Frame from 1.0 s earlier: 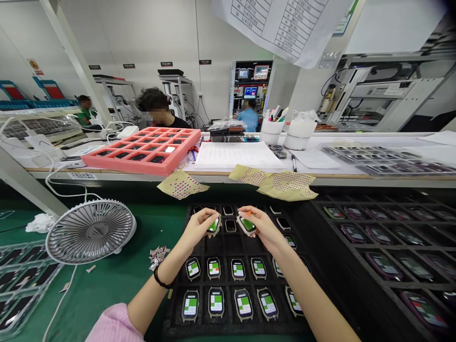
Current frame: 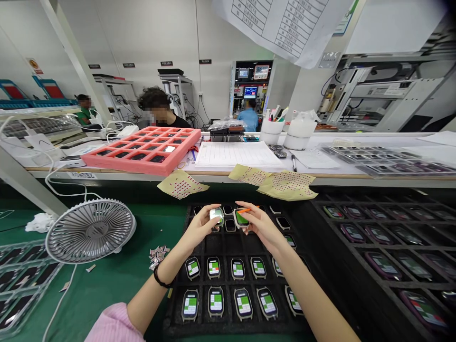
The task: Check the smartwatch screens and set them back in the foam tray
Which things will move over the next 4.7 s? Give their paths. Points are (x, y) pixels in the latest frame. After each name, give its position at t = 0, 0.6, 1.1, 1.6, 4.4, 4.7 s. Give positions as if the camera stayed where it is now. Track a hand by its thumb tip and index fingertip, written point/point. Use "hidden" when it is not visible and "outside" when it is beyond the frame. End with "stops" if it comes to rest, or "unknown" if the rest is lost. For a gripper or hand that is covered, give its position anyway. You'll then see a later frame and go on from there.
orange plastic stick: (244, 210) (242, 215) (240, 219) (243, 231) (296, 262) (307, 250)
square smartwatch with gold case: (217, 217) (222, 224) (222, 230) (223, 238) stops
square smartwatch with pink case: (242, 219) (239, 225) (232, 227) (237, 237) stops
left hand: (222, 217)/(221, 207) (229, 235)/(228, 212) (224, 235)/(230, 218) (233, 243)/(236, 226) (229, 246)/(234, 226) (235, 247)/(234, 223)
right hand: (240, 212)/(236, 203) (238, 210)/(232, 210) (230, 225)/(226, 212) (232, 243)/(225, 226) (273, 249)/(250, 258) (288, 237)/(262, 240)

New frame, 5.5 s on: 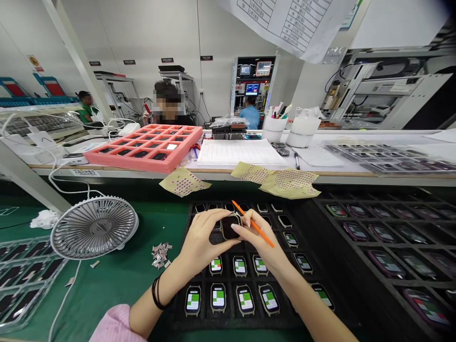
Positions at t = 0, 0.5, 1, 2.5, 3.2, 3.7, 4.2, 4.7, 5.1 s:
orange plastic stick: (253, 223) (262, 218) (255, 218) (295, 231) (270, 216) (259, 208) (257, 210) (259, 210) (262, 211)
square smartwatch with gold case: (229, 227) (214, 216) (211, 224) (196, 240) (196, 240) hidden hidden hidden hidden
square smartwatch with pink case: (237, 224) (243, 220) (240, 227) (215, 240) stops
square smartwatch with pale metal case: hidden hidden hidden (273, 238) (239, 216) (226, 212) (225, 214) (227, 214) (226, 218)
square smartwatch with pale metal case: (291, 239) (291, 239) (291, 239) (293, 238) (259, 219) (247, 211) (245, 218) (247, 216) (251, 218)
left hand: (238, 238)/(233, 216) (220, 224)/(214, 206) (214, 232)/(210, 213) (271, 250)/(271, 235) (244, 218)/(238, 209) (228, 208)/(228, 205) (232, 212)/(227, 206) (229, 209)/(227, 206) (229, 234)/(231, 205)
right hand: (235, 226)/(250, 228) (248, 216)/(258, 223) (240, 221)/(251, 226) (291, 227)/(288, 231) (257, 214)/(254, 209) (244, 214)/(242, 205) (246, 216)/(240, 209) (247, 213)/(241, 208) (250, 211)/(244, 208)

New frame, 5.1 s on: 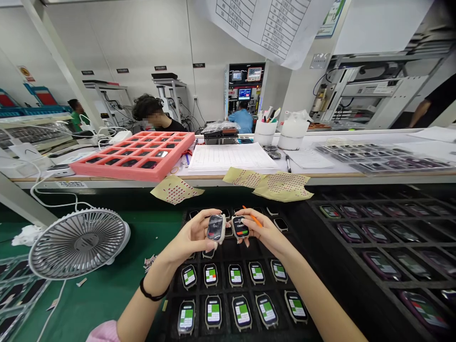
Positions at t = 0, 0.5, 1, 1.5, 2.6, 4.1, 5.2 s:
square smartwatch with pale metal case: (216, 228) (218, 218) (215, 219) (217, 220) (220, 224) (220, 219) (214, 227)
left hand: (218, 245)/(221, 214) (222, 224)/(219, 206) (216, 215)/(217, 208) (219, 219)/(218, 209) (222, 221)/(223, 215) (224, 225)/(221, 210) (220, 216)/(219, 217)
right hand: (242, 219)/(236, 216) (241, 225)/(237, 212) (239, 227)/(236, 213) (240, 222)/(237, 214) (240, 221)/(236, 213) (240, 223)/(236, 214) (237, 237)/(233, 217)

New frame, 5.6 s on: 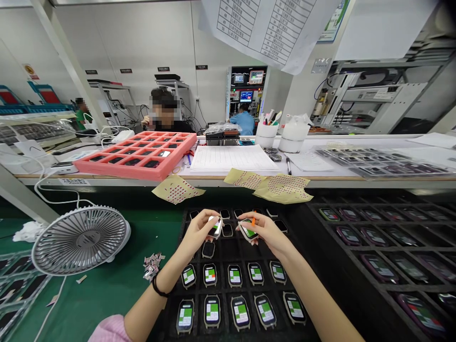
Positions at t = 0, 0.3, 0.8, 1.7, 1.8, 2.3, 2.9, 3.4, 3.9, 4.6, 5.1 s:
orange plastic stick: (254, 219) (252, 220) (252, 219) (253, 217) (253, 218) (244, 227) (244, 236) (243, 235) (247, 224) (284, 238) (282, 243)
square smartwatch with pale metal case: (215, 228) (215, 228) (215, 228) (216, 227) (216, 224) (228, 235) (226, 241) (227, 243) (226, 241) (224, 238) (224, 236)
square smartwatch with pale metal case: (247, 230) (245, 231) (240, 225) (241, 223) (241, 222) (238, 233) (236, 240) (237, 241) (236, 240) (233, 236) (233, 234)
left hand: (219, 216)/(220, 218) (219, 217)/(220, 219) (219, 216)/(220, 218) (222, 218)/(222, 219) (224, 222)/(221, 215) (230, 243)/(234, 225) (234, 248)/(239, 228) (234, 250)/(241, 231) (235, 249)/(238, 228) (235, 248)/(233, 224) (233, 245)/(232, 223)
right hand: (240, 222)/(238, 220) (240, 223)/(235, 220) (243, 230)/(235, 212) (244, 223)/(237, 208) (243, 224)/(236, 207) (237, 227)/(230, 214) (236, 243)/(225, 226) (234, 250)/(226, 230) (236, 241)/(232, 220) (289, 229)/(265, 242) (278, 236)/(255, 244)

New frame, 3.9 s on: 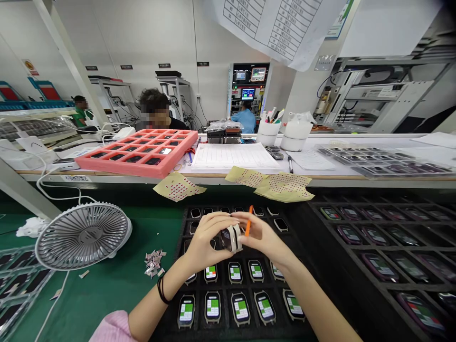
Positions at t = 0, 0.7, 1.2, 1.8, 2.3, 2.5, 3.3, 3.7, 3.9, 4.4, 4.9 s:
orange plastic stick: (249, 222) (286, 236) (284, 241) (284, 244) (285, 246) (283, 246) (248, 227) (251, 225) (251, 225) (253, 224) (259, 223)
square smartwatch with pale metal case: (227, 238) (225, 235) (226, 233) (227, 236) (228, 238) (228, 236) (228, 235) (233, 231) (233, 231) (226, 225) (216, 216)
square smartwatch with pale metal case: (238, 237) (235, 233) (235, 231) (236, 234) (237, 236) (237, 234) (238, 230) (240, 227) (240, 227) (239, 231) (242, 228)
left hand: (236, 246)/(240, 226) (237, 245)/(235, 222) (235, 243)/(234, 221) (236, 245)/(236, 223) (235, 246)/(237, 225) (235, 244)/(236, 223) (234, 240)/(236, 221) (237, 243)/(233, 220) (237, 243)/(233, 221) (228, 234)/(223, 215) (219, 225)/(212, 207)
right hand: (238, 238)/(234, 218) (291, 227)/(267, 240) (280, 234)/(257, 241) (281, 236)/(257, 245) (280, 237)/(258, 245) (278, 237)/(257, 246) (227, 237)/(247, 239) (234, 231)/(252, 235) (234, 231)/(253, 235) (241, 223)/(251, 234) (244, 222)/(259, 233)

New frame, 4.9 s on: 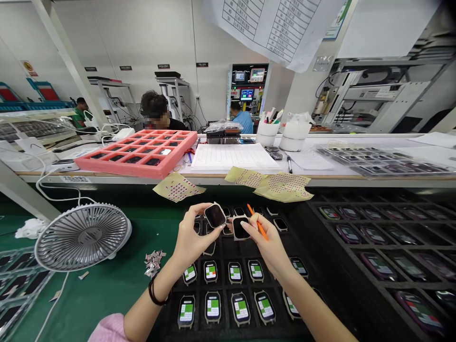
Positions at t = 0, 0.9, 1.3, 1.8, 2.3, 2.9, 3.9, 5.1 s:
orange plastic stick: (258, 222) (256, 236) (261, 232) (259, 233) (266, 232) (266, 237) (276, 242) (222, 257)
square smartwatch with pale metal case: (215, 216) (226, 245) (229, 248) stops
square smartwatch with pale metal case: (242, 228) (249, 248) (251, 247) (247, 242) (248, 242) (246, 245) stops
left hand: (218, 225)/(211, 207) (228, 252)/(228, 239) (234, 256)/(231, 244) (238, 251)/(240, 245) (241, 246)/(244, 247) (238, 236)/(244, 247) (247, 251)/(246, 247) (189, 281)/(188, 268)
right hand: (243, 221)/(258, 232) (244, 239)/(253, 241) (249, 241)/(257, 242) (249, 234)/(262, 238) (252, 236)/(263, 240) (247, 242)/(262, 248) (253, 253)/(272, 262) (216, 272)/(216, 272)

